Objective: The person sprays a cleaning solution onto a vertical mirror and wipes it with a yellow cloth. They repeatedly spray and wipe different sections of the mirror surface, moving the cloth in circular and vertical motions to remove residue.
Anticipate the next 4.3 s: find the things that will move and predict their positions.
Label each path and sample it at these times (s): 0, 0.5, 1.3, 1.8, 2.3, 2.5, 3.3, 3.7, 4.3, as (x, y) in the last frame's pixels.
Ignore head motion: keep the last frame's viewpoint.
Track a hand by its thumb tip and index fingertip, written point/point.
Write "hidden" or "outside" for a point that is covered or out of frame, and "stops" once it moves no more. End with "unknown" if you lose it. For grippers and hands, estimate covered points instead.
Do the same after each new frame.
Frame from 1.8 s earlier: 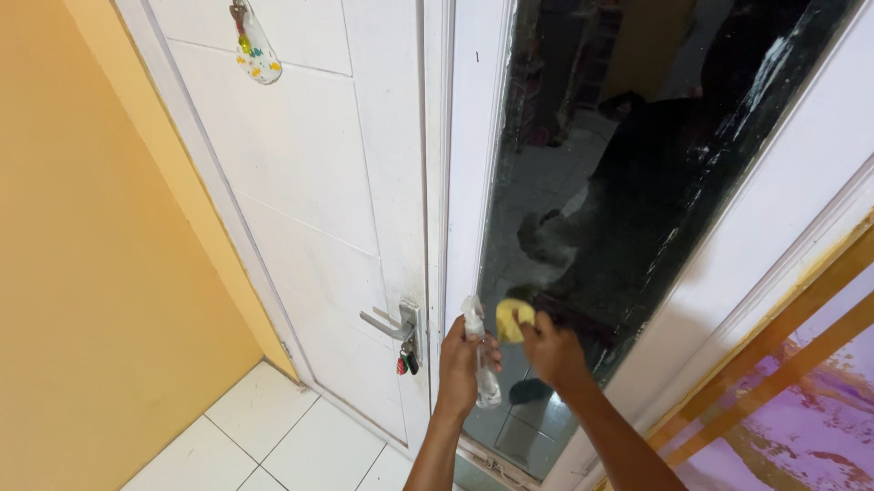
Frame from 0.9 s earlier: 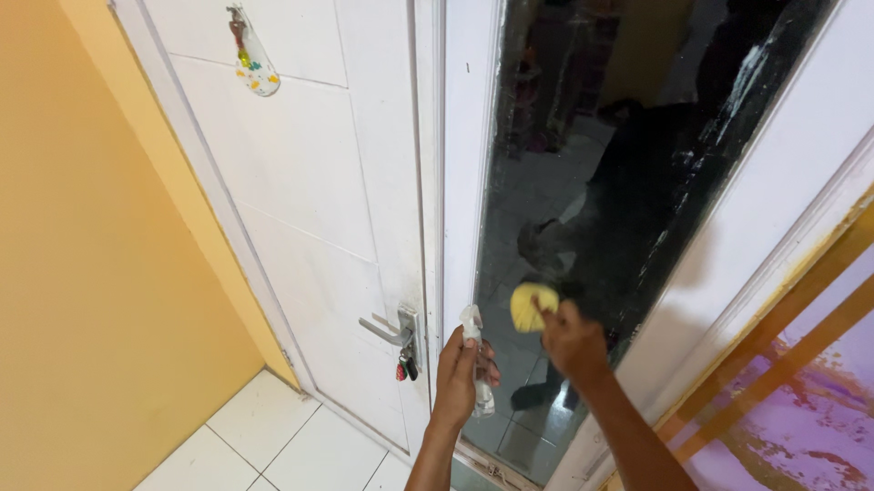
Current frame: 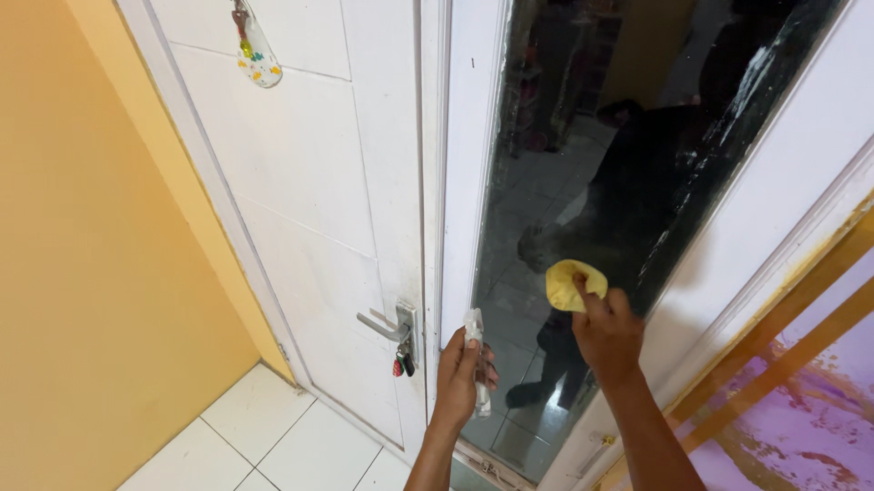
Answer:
yellow cloth: (574, 285) (578, 322) (612, 275) (616, 275) (599, 309) (633, 245) (615, 264) (596, 271) (600, 232)
clear spray bottle: (478, 363) (485, 364) (496, 367) (489, 361) (487, 361) (488, 357) (500, 357) (501, 356) (500, 347)
left hand: (473, 339)/(485, 329) (480, 339)/(494, 333) (490, 341)/(504, 333) (478, 332)/(498, 316) (472, 331)/(493, 315) (477, 328)/(496, 313) (488, 327)/(508, 311) (488, 326)/(508, 310) (486, 319)/(505, 299)
right hand: (586, 303)/(582, 277) (588, 344)/(589, 321) (620, 297)/(619, 269) (623, 295)/(625, 264) (606, 333)/(608, 302) (637, 269)/(643, 238) (621, 292)/(626, 256) (609, 293)/(608, 261) (608, 263)/(611, 231)

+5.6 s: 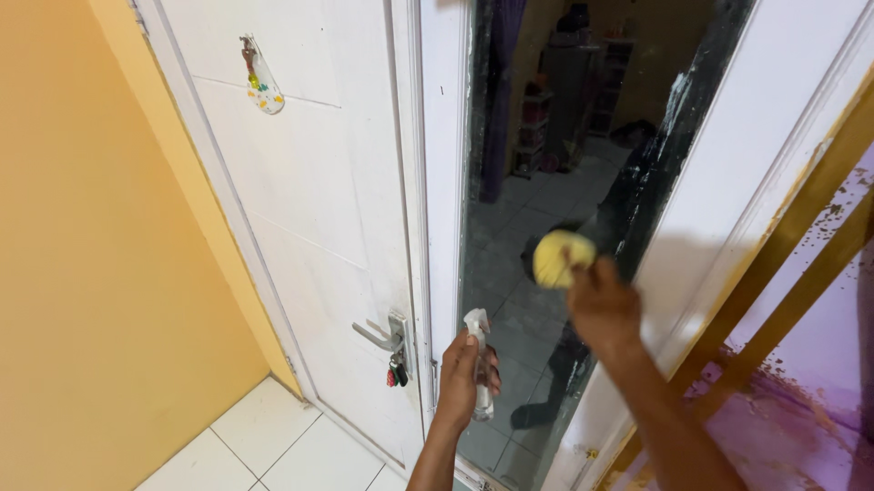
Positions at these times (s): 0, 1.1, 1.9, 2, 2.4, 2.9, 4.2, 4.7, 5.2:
yellow cloth: (563, 259) (532, 302) (527, 323) (526, 315) (545, 240) (565, 195) (555, 190) (508, 285) (505, 299)
left hand: (470, 335)/(492, 327) (465, 343)/(487, 333) (469, 346)/(490, 335) (471, 351)/(490, 333) (474, 353)/(487, 331) (471, 353)/(488, 336) (472, 348)/(489, 332) stops
right hand: (577, 286)/(576, 262) (545, 320)/(543, 304) (541, 332)/(536, 318) (545, 328)/(539, 314) (561, 264)/(555, 238) (577, 220)/(569, 190) (567, 216)/(558, 185) (535, 300)/(519, 280) (524, 309)/(520, 293)

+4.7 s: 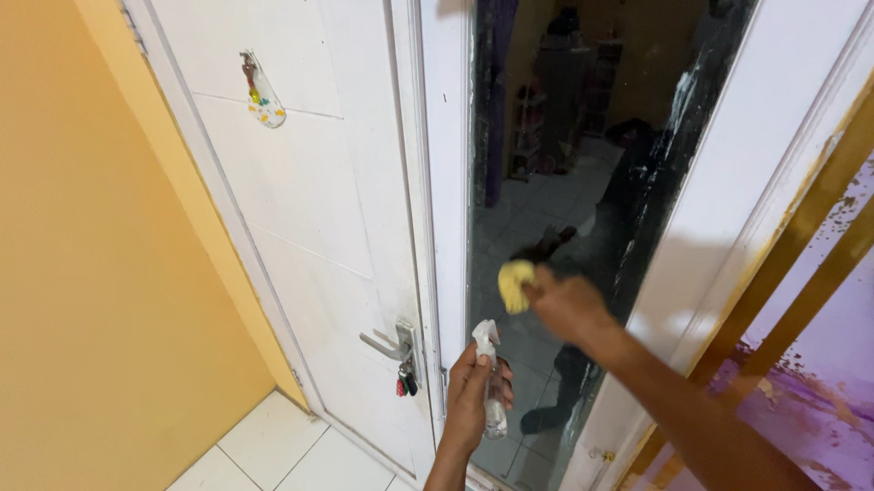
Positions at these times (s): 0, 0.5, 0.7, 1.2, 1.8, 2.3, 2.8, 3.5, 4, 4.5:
yellow cloth: (516, 285) (513, 299) (515, 268) (504, 291) (499, 281) (506, 214) (515, 167) (508, 158) (494, 203) (489, 253)
left hand: (484, 351)/(499, 333) (480, 348)/(496, 330) (477, 347)/(494, 329) (472, 347)/(493, 329) (470, 346)/(491, 327) stops
right hand: (545, 299)/(528, 279) (534, 309)/(528, 293) (533, 277)/(523, 262) (527, 298)/(517, 280) (523, 295)/(512, 280) (523, 231)/(515, 209) (530, 186)/(520, 164) (524, 175)/(516, 151) (526, 220)/(503, 196) (513, 263)/(501, 248)

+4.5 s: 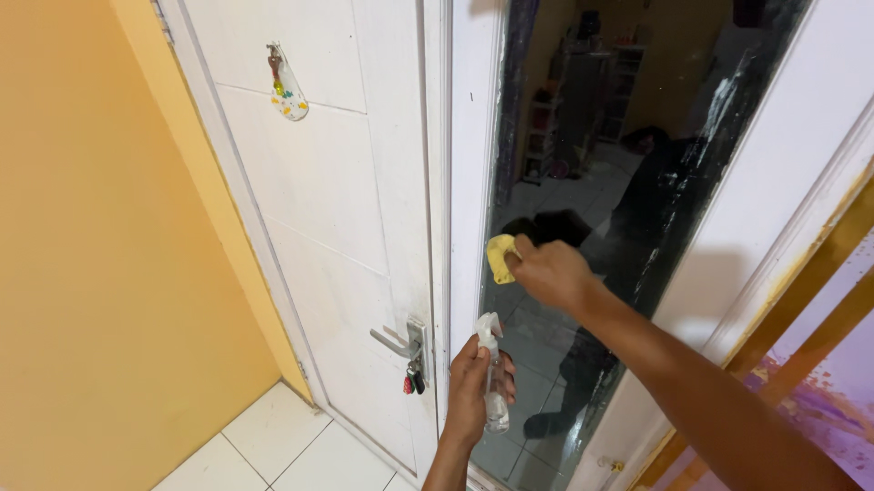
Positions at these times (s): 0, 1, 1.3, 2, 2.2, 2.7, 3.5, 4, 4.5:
yellow cloth: (503, 258) (553, 140) (531, 246) (554, 223) (607, 128) (557, 183) (573, 156) (593, 169) (573, 246)
clear spray bottle: (493, 372) (491, 366) (497, 364) (504, 365) (506, 366) (504, 371) (499, 371) (505, 369) (505, 347)
left hand: (482, 344)/(503, 328) (479, 336)/(502, 318) (484, 335)/(507, 317) (493, 336)/(514, 318) (494, 337)/(516, 318) (493, 342)/(516, 324) (490, 341)/(511, 324) (492, 336)/(517, 321) (490, 310)/(519, 313)
right hand: (526, 269)/(515, 253) (572, 164)/(562, 140) (559, 260)/(546, 240) (583, 234)/(570, 214) (619, 159)/(612, 116) (586, 203)/(571, 181) (593, 175)/(582, 148) (611, 193)/(597, 166) (596, 260)/(587, 242)

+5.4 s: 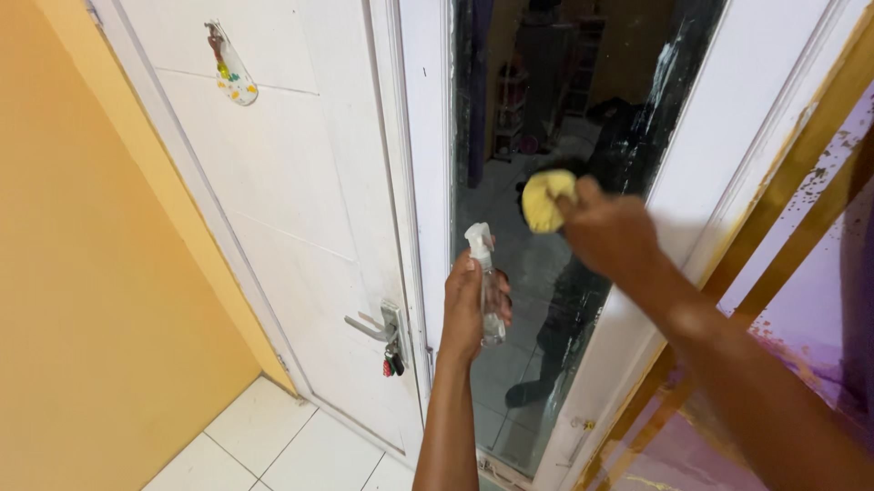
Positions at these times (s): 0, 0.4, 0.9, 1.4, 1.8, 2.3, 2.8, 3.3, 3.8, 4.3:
yellow cloth: (548, 200) (532, 240) (558, 178) (576, 146) (544, 241) (540, 257) (574, 182) (612, 154) (594, 195) (578, 268)
clear spray bottle: (488, 285) (485, 294) (491, 299) (495, 304) (498, 302) (497, 299) (497, 307) (506, 315) (517, 324) (521, 330)
left hand: (472, 256)/(494, 237) (467, 266)/(492, 245) (475, 270)/(500, 249) (478, 276)/(504, 255) (486, 276)/(508, 253) (483, 274)/(504, 251) (486, 280)/(507, 260) (495, 285)/(516, 270) (508, 296)/(529, 282) (513, 303)/(532, 288)
right hand: (561, 206)/(563, 193) (558, 248)/(545, 231) (582, 205)/(568, 171) (595, 176)/(584, 137) (575, 253)/(554, 231) (563, 274)/(552, 261) (594, 197)/(582, 173) (620, 177)/(615, 154) (616, 209)/(603, 189) (604, 282)/(595, 270)

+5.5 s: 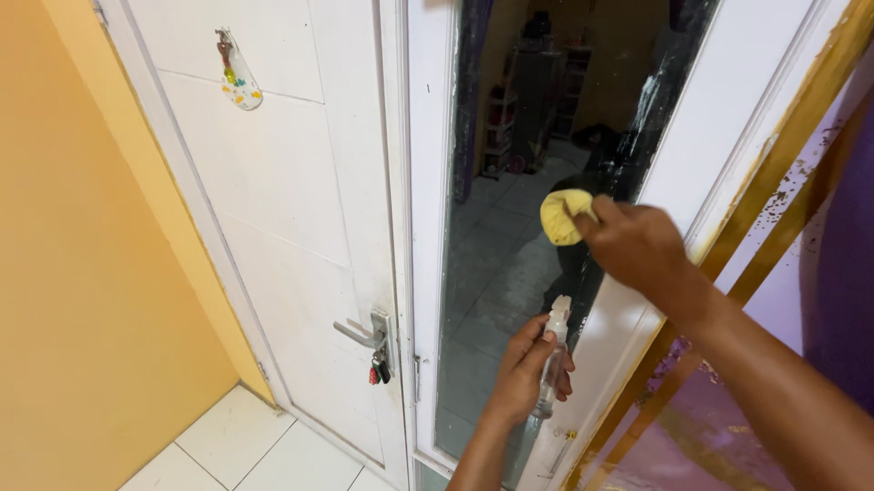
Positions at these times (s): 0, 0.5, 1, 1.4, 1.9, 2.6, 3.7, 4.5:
yellow cloth: (565, 217) (559, 233) (581, 182) (603, 160) (563, 218) (587, 144) (551, 196) (589, 121)
clear spray bottle: (552, 357) (550, 357) (547, 352) (530, 349) (521, 347) (520, 350) (553, 357) (554, 353)
left hand: (550, 331)/(566, 319) (548, 332)/(563, 319) (545, 328)/(560, 316) (525, 324)/(540, 305) (515, 320)/(529, 302) (514, 323)/(529, 305) (552, 330)/(567, 320) (554, 329)/(568, 316)
right hand: (595, 222)/(582, 211) (585, 236)/(576, 223) (605, 202)/(590, 179) (619, 182)/(611, 156) (582, 224)/(581, 213) (601, 167)/(593, 140) (580, 202)/(567, 190) (600, 141)/(594, 119)

